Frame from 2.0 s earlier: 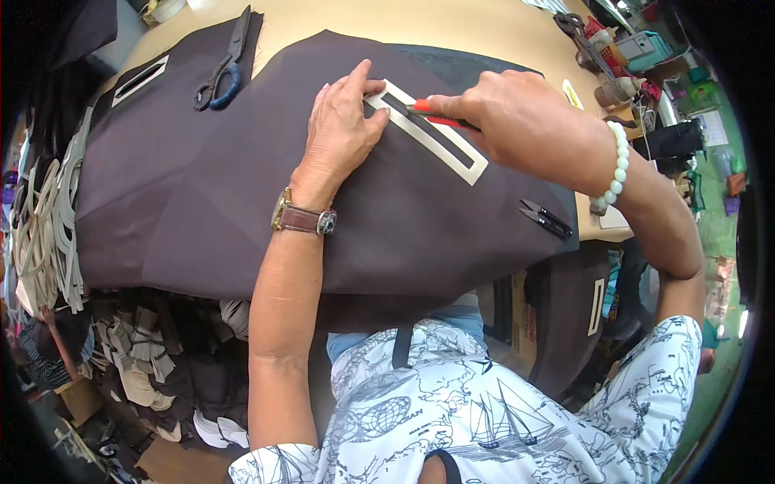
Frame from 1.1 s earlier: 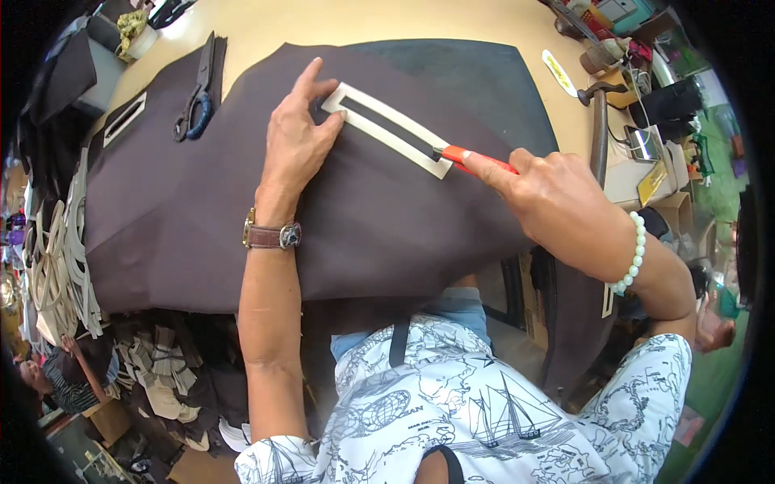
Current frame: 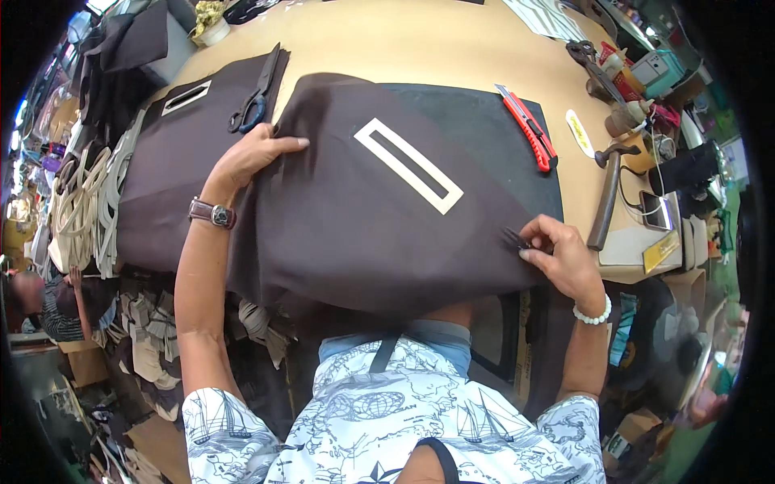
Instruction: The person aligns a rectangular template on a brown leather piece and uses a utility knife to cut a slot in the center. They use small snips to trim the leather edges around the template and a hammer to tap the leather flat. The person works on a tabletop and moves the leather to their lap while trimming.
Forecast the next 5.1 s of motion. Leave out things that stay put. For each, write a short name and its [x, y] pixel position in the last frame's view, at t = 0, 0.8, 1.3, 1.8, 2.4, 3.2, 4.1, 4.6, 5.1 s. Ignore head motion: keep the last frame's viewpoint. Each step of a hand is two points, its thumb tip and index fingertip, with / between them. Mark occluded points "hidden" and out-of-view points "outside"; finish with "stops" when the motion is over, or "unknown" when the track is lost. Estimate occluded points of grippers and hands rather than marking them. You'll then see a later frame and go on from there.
brown leather piece with beige slot frame: [375, 206] [371, 240] [375, 246] [382, 265] [384, 274] [371, 276] [373, 240] stops
small black thread snips: [523, 242] [467, 258] [446, 244] [441, 238] [441, 238] [411, 285] [425, 268] stops
left hand: [298, 133]/[281, 138] [359, 172]/[348, 175] [389, 199]/[381, 183] [400, 208]/[376, 198] [407, 215]/[407, 200] [366, 248]/[353, 224] [390, 253]/[382, 231] [384, 253]/[376, 226] [383, 251]/[373, 225]
right hand: [527, 260]/[528, 235] [467, 238]/[455, 224] [449, 224]/[451, 232] [441, 218]/[453, 225] [440, 223]/[455, 229] [423, 279]/[421, 288] [433, 261]/[439, 267] stops

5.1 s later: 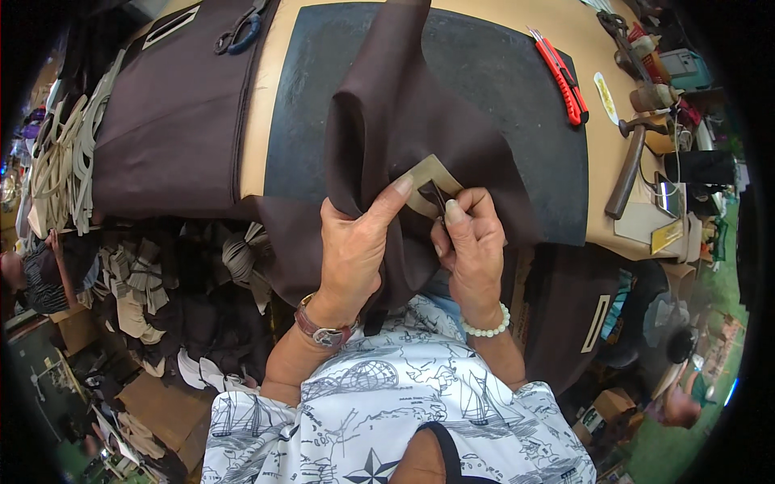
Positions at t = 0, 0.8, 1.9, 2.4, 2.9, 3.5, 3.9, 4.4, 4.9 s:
small black thread snips: [442, 206] [444, 215] [453, 223] [453, 238] [449, 228] [450, 225] [450, 232] [451, 227] [449, 236]
left hand: [398, 184]/[386, 153] [403, 185]/[393, 145] [407, 182]/[403, 150] [410, 183]/[401, 148] [414, 188]/[398, 147] [415, 193]/[401, 156] [417, 193]/[412, 166] [416, 189]/[411, 162] [415, 188]/[411, 159]
right hand: [450, 203]/[454, 211] [457, 203]/[453, 208] [462, 211]/[461, 219] [468, 215]/[461, 227] [464, 212]/[462, 224] [460, 216]/[460, 227] [461, 216]/[457, 224] [459, 215]/[459, 223] [467, 221]/[456, 228]

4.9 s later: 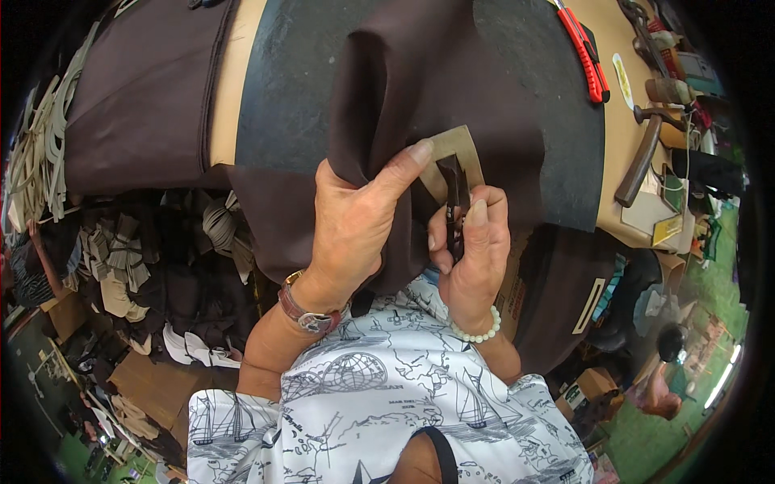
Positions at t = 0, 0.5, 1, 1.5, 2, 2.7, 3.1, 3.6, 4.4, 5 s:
brown leather piece with beige slot frame: [390, 143] [403, 201] [404, 197] [394, 141] [394, 138] [396, 145] [397, 144] [435, 126] [433, 119] [435, 125]
small black thread snips: [457, 213] [485, 250] [469, 234] [456, 201] [454, 199] [452, 205] [451, 202] [486, 138] [524, 60] [531, 68]
left hand: [422, 155]/[418, 119] [423, 143]/[418, 114] [429, 141]/[426, 115] [426, 147]/[415, 112] [421, 146]/[405, 110] [419, 155]/[413, 117] [415, 149]/[410, 114] [490, 37]/[452, 32] [478, 43]/[442, 34] [483, 46]/[451, 40]
right hand: [480, 198]/[464, 203] [500, 222]/[473, 213] [491, 214]/[443, 212] [477, 195]/[442, 205] [477, 192]/[441, 196] [473, 191]/[439, 205] [469, 191]/[438, 200] [641, 57]/[604, 32] [515, 59]/[517, 48] [512, 77]/[514, 53]

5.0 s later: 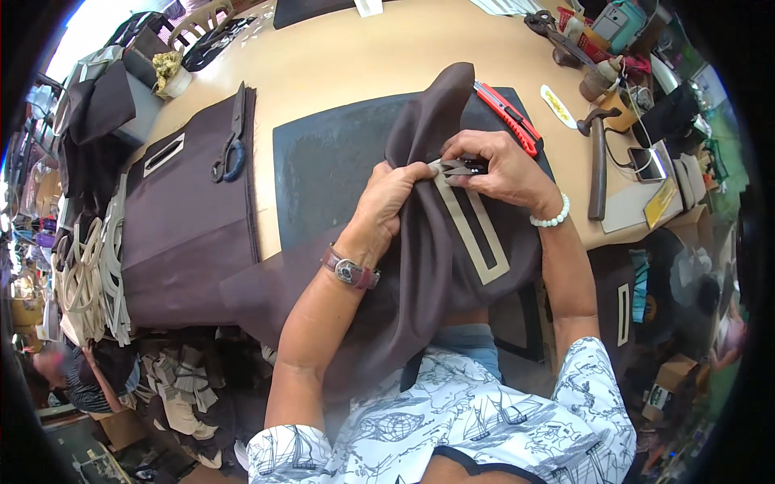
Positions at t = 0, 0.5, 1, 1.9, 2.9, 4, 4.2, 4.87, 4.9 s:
brown leather piece with beige slot frame: [418, 242] [418, 241] [417, 246] [415, 246] [416, 248] [391, 219] [370, 219] [167, 268] [149, 269]
small black thread snips: [466, 167] [472, 155] [467, 162] [471, 160] [466, 153] [521, 203] [531, 213] [528, 208] [522, 211]
left hand: [429, 167]/[409, 167] [435, 169]/[410, 168] [432, 168]/[407, 168] [430, 168]/[406, 169] [429, 170]/[418, 170] [353, 142]/[340, 124] [257, 188]/[219, 163] [47, 203]/[44, 190] [29, 218]/[26, 209]
right hand: [456, 182]/[450, 163] [457, 165]/[455, 154] [454, 165]/[456, 155] [452, 172]/[456, 158] [445, 170]/[448, 161] [501, 230]/[491, 208] [510, 224]/[507, 206] [526, 214]/[514, 188] [526, 214]/[511, 192]

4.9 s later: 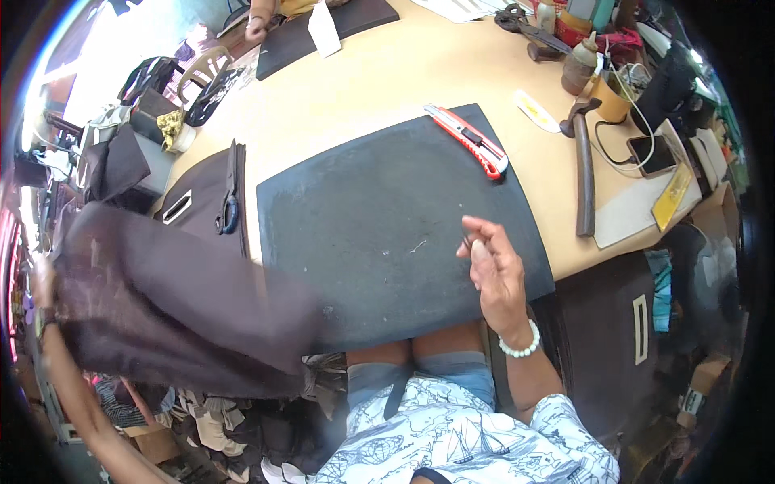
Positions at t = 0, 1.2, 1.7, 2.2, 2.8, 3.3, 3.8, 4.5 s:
brown leather piece with beige slot frame: [176, 302] [310, 292] [315, 288] stops
small black thread snips: [472, 244] [455, 311] [452, 302] [451, 301] [434, 316] [431, 310] stops
left hand: [69, 262]/[65, 254] [399, 278]/[408, 276] [406, 281]/[416, 279] [405, 280]/[415, 278] [401, 283]/[408, 278] [402, 288]/[403, 276] [400, 287]/[402, 273] [397, 288]/[395, 272]
right hand: [472, 249]/[464, 225] [453, 299]/[462, 297] [447, 291]/[461, 287] [446, 290]/[462, 290] [443, 303]/[446, 312] [438, 299]/[448, 305] [436, 298]/[446, 302] [432, 300]/[442, 303]

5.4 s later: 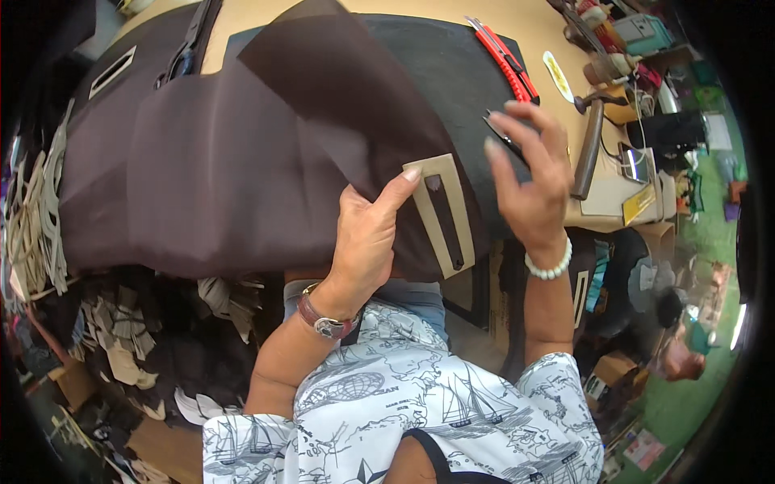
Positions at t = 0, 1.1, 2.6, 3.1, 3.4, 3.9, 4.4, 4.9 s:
brown leather piece with beige slot frame: [297, 169] [276, 166] [314, 191] [316, 196] [313, 197] [304, 182] stops
left hand: [409, 170]/[417, 162] [412, 153]/[425, 147] [388, 179]/[403, 176] [382, 180]/[403, 179] [388, 181]/[401, 178] [369, 164]/[367, 149] [364, 163]/[363, 148] [364, 163]/[365, 142]
right hand: [490, 147]/[496, 122] [476, 154]/[481, 132] [452, 220]/[452, 194] [464, 201]/[474, 172] [433, 188]/[452, 141] [436, 190]/[474, 138] [406, 176]/[439, 115] [415, 181]/[446, 122]

